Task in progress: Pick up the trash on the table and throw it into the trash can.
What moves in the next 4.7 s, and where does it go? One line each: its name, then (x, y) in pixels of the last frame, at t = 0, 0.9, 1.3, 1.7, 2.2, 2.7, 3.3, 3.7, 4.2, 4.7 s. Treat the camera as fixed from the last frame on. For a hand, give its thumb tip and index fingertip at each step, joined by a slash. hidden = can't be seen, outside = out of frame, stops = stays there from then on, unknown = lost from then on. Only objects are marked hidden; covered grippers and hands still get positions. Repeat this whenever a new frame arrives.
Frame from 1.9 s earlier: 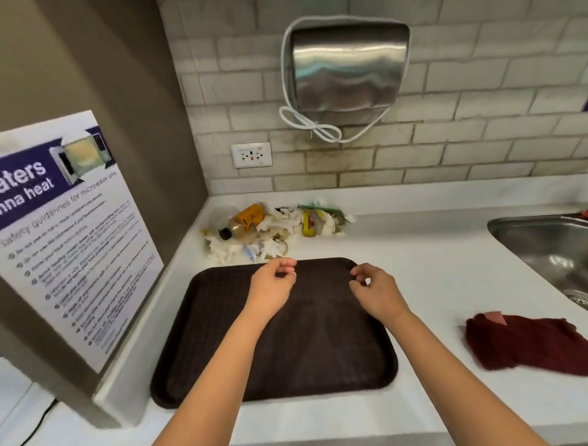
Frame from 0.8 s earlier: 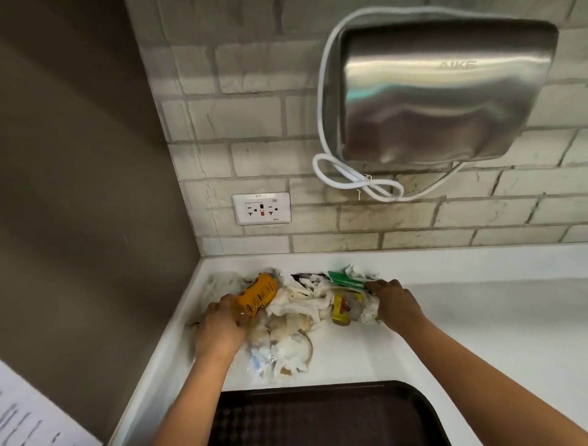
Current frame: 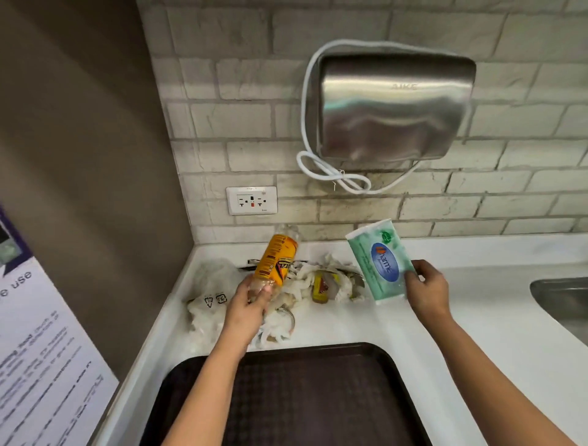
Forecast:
plastic bottle with orange label: (275, 261) outside outside outside outside outside outside outside outside hidden
green tissue packet: (381, 260) outside outside outside outside outside outside outside outside hidden
left hand: (269, 286)/(259, 271) outside outside outside outside outside outside outside outside outside
right hand: (408, 272)/(399, 272) outside outside outside outside outside outside outside outside outside

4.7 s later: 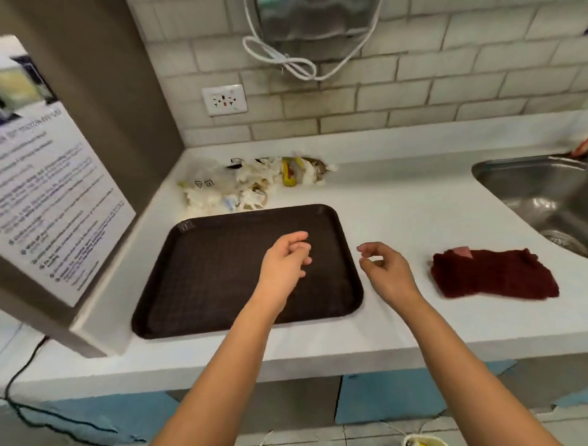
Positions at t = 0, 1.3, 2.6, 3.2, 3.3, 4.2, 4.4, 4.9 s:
crumpled beige paper: (255, 187) (251, 181) (254, 176) (292, 162) (301, 176) (461, 437) outside outside
yellow and clear wrapper: (291, 171) (286, 168) (314, 169) (366, 181) (384, 196) outside outside outside
left hand: (299, 245)/(306, 232) (250, 183)/(247, 171) (249, 170)/(250, 159) (291, 164)/(290, 152) (302, 175)/(301, 163) (454, 444)/(472, 434) outside outside
right hand: (362, 257)/(354, 247) (293, 162)/(286, 152) (324, 164)/(326, 163) (384, 176)/(388, 171) (402, 189)/(406, 183) outside outside outside

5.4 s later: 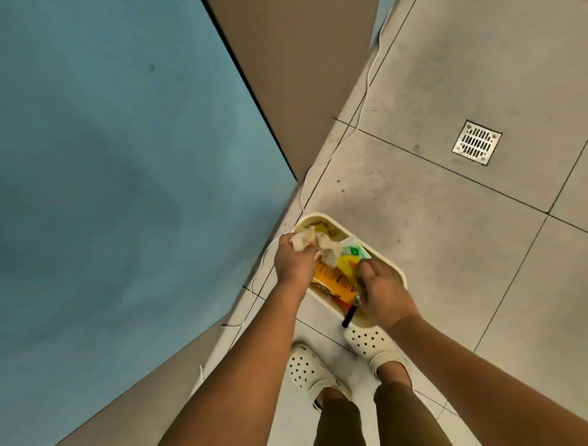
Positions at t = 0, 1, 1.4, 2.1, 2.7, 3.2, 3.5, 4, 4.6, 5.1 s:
yellow and clear wrapper: (351, 269) (343, 259) (347, 265) (347, 265) hidden hidden hidden hidden hidden hidden
left hand: (317, 242)/(303, 232) (330, 261)/(317, 236) (322, 264)/(319, 244) unknown
right hand: (350, 289)/(349, 268) (343, 266)/(350, 249) (355, 279)/(365, 266) unknown

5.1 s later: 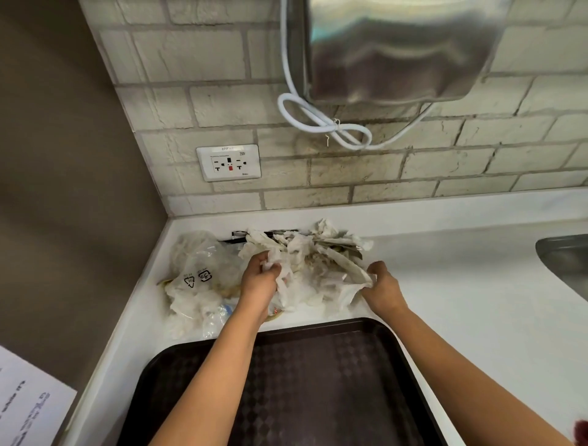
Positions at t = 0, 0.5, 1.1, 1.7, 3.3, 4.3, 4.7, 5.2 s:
crumpled white tissue: (282, 274) (282, 276) (293, 252) (507, 405) outside stops
stained white tissue wad: (347, 279) (356, 276) (432, 252) outside outside outside stops
left hand: (278, 268)/(276, 254) (276, 278)/(277, 261) (290, 252)/(281, 230) (539, 441)/(544, 401) outside outside outside (304, 383)/(310, 364)
right hand: (364, 288)/(366, 270) (374, 288)/(361, 266) (444, 283)/(436, 260) outside outside outside outside (423, 431)/(414, 413)

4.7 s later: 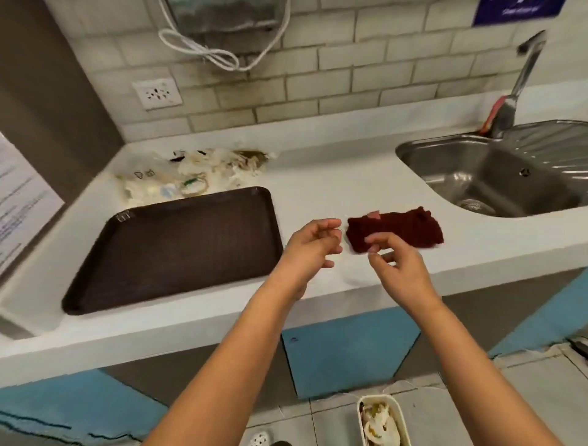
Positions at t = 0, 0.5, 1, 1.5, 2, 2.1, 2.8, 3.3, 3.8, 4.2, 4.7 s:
empty cardboard tape ring: (194, 187) (194, 187) (194, 187) (192, 182) (193, 153) (195, 149) (206, 157) (206, 129) (243, 130) (332, 174) (423, 360)
small torn white tissue: (232, 174) (232, 174) (232, 174) (235, 185) (240, 172) (246, 165) (255, 179) (276, 155) (291, 176) (354, 214) (455, 373)
left hand: (330, 233)/(337, 221) (174, 176)/(179, 169) (185, 176)/(191, 171) (185, 184)/(198, 183) (183, 154)/(188, 148) (183, 151)/(188, 144) (198, 159)/(205, 152) (196, 136)/(204, 129) (228, 143)/(239, 135) (311, 191)/(327, 184) (411, 387)/(427, 379)
right hand: (365, 254)/(357, 242) (241, 198)/(234, 188) (234, 171)/(233, 165) (233, 185)/(229, 178) (237, 171)/(241, 162) (241, 167)/(248, 155) (254, 182)/(257, 174) (272, 155)/(271, 149) (291, 163)/(287, 169) (359, 206)/(356, 206) (460, 368)/(457, 367)

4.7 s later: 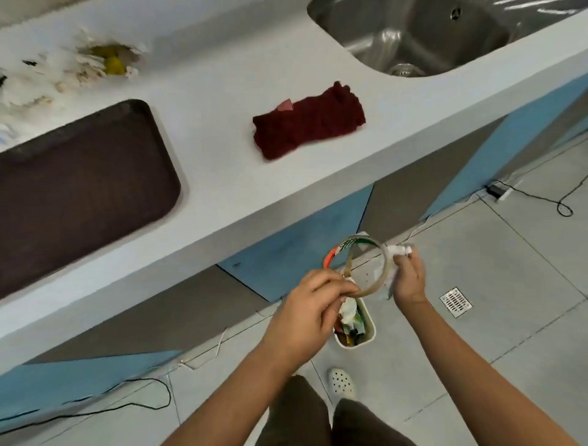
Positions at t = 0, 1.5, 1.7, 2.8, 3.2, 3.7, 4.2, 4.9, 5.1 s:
empty cardboard tape ring: (357, 265) (337, 303) (338, 306) (338, 306) hidden hidden hidden hidden hidden
small torn white tissue: (391, 262) (349, 327) (347, 325) hidden hidden hidden hidden hidden hidden
left hand: (345, 297)/(360, 285) (333, 319)/(336, 309) (334, 313)/(338, 303) (147, 177)/(146, 148) outside outside outside outside outside
right hand: (395, 258)/(393, 257) (348, 332)/(362, 323) (357, 334)/(363, 326) (213, 166)/(202, 152) (91, 146)/(79, 134) (99, 120)/(91, 111) (116, 82)/(112, 79) (47, 84)/(42, 76) (37, 72)/(49, 77)

